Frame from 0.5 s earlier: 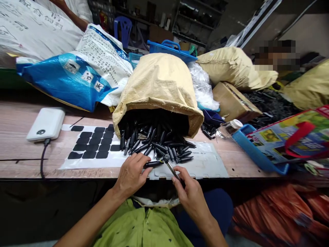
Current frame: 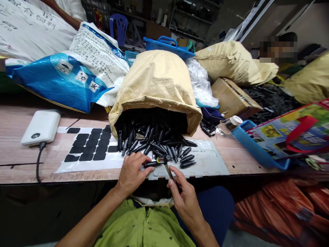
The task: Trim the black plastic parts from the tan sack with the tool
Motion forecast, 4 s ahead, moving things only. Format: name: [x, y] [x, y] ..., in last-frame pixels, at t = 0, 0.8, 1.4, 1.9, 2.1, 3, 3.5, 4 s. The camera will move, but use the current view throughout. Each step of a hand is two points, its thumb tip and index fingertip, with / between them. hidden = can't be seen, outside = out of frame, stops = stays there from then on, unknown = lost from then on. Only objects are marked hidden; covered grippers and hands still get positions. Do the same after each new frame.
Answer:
small metal hammer: [169, 169] [164, 170] [161, 172] [175, 166] [177, 164] stops
cream sack with rolled rim: [154, 202] [154, 202] [154, 202] [154, 202] [154, 202] [162, 204] [166, 200] [166, 198]
left hand: [152, 167]/[150, 162] [151, 167]/[152, 163] [150, 167]/[152, 162] [152, 167]/[151, 163] [149, 167]/[150, 166] [145, 199]/[150, 191] [154, 206]/[155, 207] [160, 173]/[162, 173]
right hand: [171, 181]/[169, 167] [167, 187]/[164, 169] [168, 187]/[164, 170] [175, 174]/[172, 169] [177, 171]/[172, 169] [179, 173]/[173, 172] stops

